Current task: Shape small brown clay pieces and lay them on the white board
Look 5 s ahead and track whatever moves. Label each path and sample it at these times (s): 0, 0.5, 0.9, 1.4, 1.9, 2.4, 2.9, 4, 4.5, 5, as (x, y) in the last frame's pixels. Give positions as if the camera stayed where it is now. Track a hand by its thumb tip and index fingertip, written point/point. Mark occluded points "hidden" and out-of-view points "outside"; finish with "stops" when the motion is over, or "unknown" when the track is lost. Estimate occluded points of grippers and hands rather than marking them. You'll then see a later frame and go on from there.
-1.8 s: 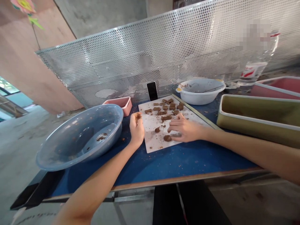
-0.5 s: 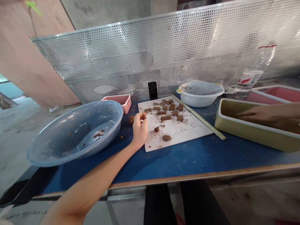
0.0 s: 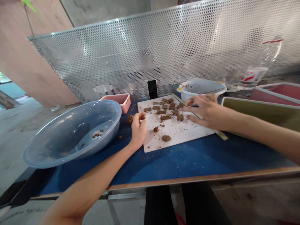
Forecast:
right hand: (187, 114)/(181, 110) (176, 142)/(166, 139) (175, 143)/(165, 139) (175, 143)/(166, 140) (176, 142)/(167, 141) (176, 141)/(168, 140) (176, 142)/(167, 140) (177, 141)/(169, 139) (177, 143)/(167, 142) (174, 140)/(165, 138)

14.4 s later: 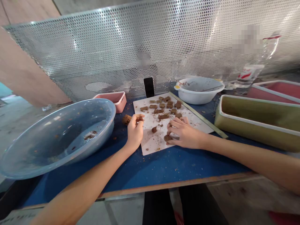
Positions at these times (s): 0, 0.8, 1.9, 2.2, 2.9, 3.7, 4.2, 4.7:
left hand: (142, 122)/(144, 119) (142, 122)/(144, 119) (141, 122)/(144, 119) (141, 122)/(144, 119) (142, 123)/(144, 119) (143, 122)/(145, 119) (147, 122)/(151, 120) (149, 122)/(153, 121)
right hand: (166, 142)/(170, 136) (166, 142)/(166, 137) (169, 142)/(165, 134) (176, 142)/(167, 141) (174, 139)/(167, 140) (175, 134)/(168, 133) (175, 126)/(169, 125) (173, 129)/(167, 127)

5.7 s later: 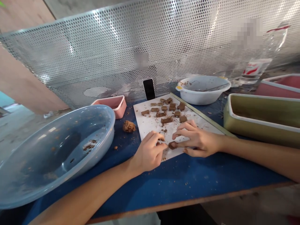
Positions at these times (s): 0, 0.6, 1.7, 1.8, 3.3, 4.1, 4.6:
right hand: (183, 150)/(173, 148) (181, 149)/(171, 147) (186, 150)/(173, 148) (185, 150)/(174, 149) (175, 146)/(172, 143) (173, 145)/(173, 145) (184, 152)/(178, 144)

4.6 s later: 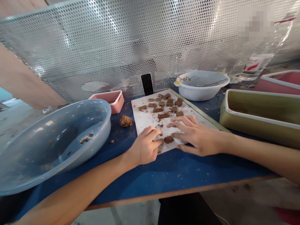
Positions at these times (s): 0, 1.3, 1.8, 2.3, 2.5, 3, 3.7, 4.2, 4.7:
left hand: (158, 141)/(164, 144) (158, 140)/(163, 143) (156, 138)/(162, 141) (155, 137)/(162, 139) (155, 136)/(161, 140) (155, 137)/(161, 140) (155, 137)/(162, 139) stops

